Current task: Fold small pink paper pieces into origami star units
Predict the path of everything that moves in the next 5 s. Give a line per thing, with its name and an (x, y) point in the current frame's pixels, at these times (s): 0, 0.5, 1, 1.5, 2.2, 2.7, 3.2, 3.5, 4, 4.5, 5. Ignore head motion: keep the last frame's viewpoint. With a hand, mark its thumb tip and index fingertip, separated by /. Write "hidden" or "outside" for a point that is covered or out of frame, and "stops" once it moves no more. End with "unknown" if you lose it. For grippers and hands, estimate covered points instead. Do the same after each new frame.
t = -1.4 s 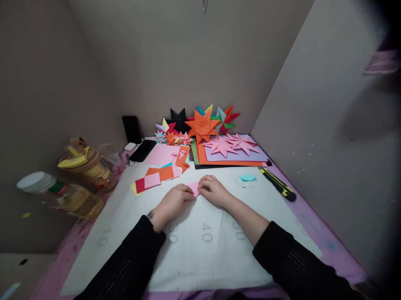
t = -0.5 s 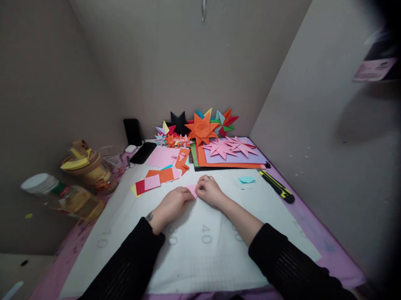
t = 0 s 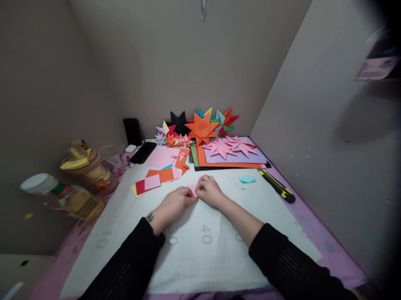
right hand: (198, 190)/(197, 192) (198, 189)/(197, 192) (196, 191)/(198, 186) (202, 194)/(193, 195) (202, 196)/(190, 196) (197, 200)/(191, 202) (199, 199)/(191, 202) (199, 200)/(192, 203) (200, 200)/(191, 202) (199, 201)/(189, 202) (195, 201)/(183, 198)

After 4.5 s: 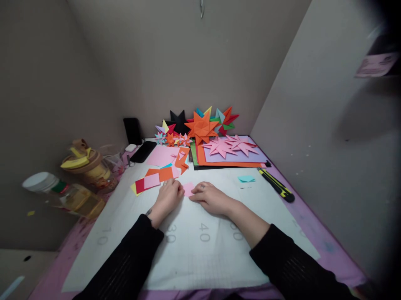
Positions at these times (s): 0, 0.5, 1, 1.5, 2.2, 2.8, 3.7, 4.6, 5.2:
small pink folded paper: (189, 189) (188, 189) (187, 191) (185, 197) (186, 195) stops
left hand: (182, 189)/(181, 191) (181, 188)/(182, 189) (185, 194)/(184, 195) (182, 200)/(183, 201) (182, 198)/(184, 200) (182, 197)/(182, 200) (184, 196)/(184, 198) (186, 195)/(184, 193) (185, 195)/(184, 193)
right hand: (198, 200)/(188, 201) (194, 200)/(182, 196) (194, 199)/(188, 192) (191, 202)/(187, 197) (189, 198)/(187, 196) (190, 196)/(189, 196) (191, 194)/(191, 196) (193, 193)/(188, 194) (194, 205)/(186, 208)

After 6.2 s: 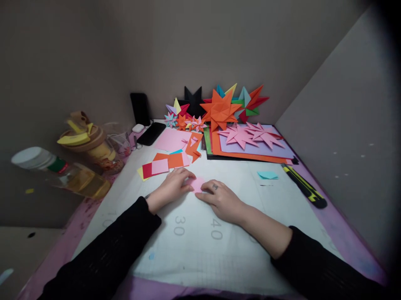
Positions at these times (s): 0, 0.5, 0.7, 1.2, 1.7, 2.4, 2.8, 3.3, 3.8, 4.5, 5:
left hand: (193, 187)/(195, 179) (194, 185)/(196, 173) (197, 187)/(200, 177) (199, 190)/(194, 186) (202, 184)/(201, 185) (203, 188)/(201, 193) (197, 183)/(197, 187) (198, 186)/(198, 179) (199, 187)/(202, 185) (203, 188)/(203, 185) (206, 190)/(202, 179)
right hand: (208, 196)/(196, 194) (208, 197)/(198, 194) (207, 199)/(202, 198) (210, 188)/(206, 189) (212, 185)/(213, 185) (208, 185)/(213, 184) (212, 180)/(217, 180) (209, 185)/(208, 183) (210, 187)/(206, 186) (211, 184)/(208, 184) (211, 188)/(205, 191)

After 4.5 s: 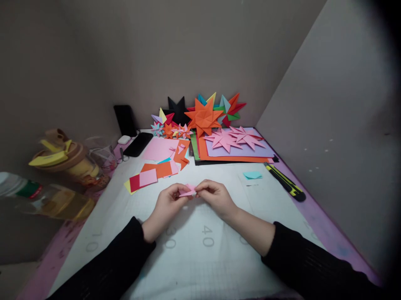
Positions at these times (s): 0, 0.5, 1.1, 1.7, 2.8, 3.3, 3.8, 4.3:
right hand: (199, 191)/(196, 192) (199, 196)/(193, 199) (193, 199)/(192, 197) (193, 199)/(193, 193) (197, 192)/(200, 194) stops

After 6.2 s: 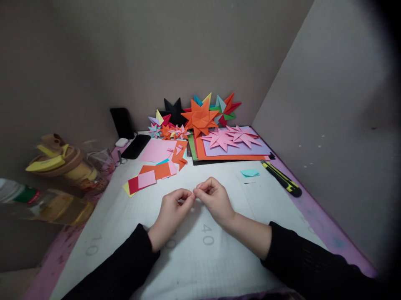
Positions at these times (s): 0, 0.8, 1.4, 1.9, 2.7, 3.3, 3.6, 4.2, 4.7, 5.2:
small pink folded paper: (194, 193) (196, 190) (203, 185) (201, 190) (196, 191) (195, 195) (194, 195) (199, 193) (198, 193) (195, 194)
left hand: (194, 196)/(194, 201) (192, 194)/(191, 200) (190, 194)/(191, 197) (191, 195)/(190, 202) (188, 192)/(186, 189) (189, 198)/(192, 198) (191, 197)/(191, 195) (190, 198)/(192, 200) (190, 198)/(193, 198) (190, 199)/(191, 196)
right hand: (195, 189)/(204, 190) (200, 184)/(204, 178) (199, 184)/(204, 191) (196, 189)/(203, 196) (195, 199)/(194, 186) (196, 197)/(196, 196) (199, 196)/(197, 199) (195, 203)/(193, 186) (195, 195)/(195, 194) (195, 193)/(196, 194)

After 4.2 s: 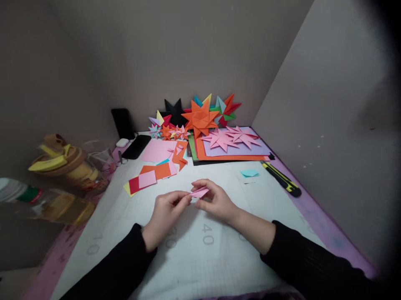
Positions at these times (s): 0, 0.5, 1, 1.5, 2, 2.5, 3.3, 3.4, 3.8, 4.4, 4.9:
small pink folded paper: (199, 193) (198, 193) (195, 194) (197, 194) (196, 193) (196, 192) (195, 192) (195, 192) (193, 193) (193, 194) (192, 196)
right hand: (195, 203)/(193, 186) (195, 194)/(195, 193) (195, 193)/(196, 194) (195, 194)/(196, 195) (195, 193)/(195, 195) (195, 192)/(196, 195) (197, 193)/(197, 195) (197, 193)/(197, 195) (198, 192)/(197, 196) (196, 194)/(196, 197) (195, 196)/(193, 197)

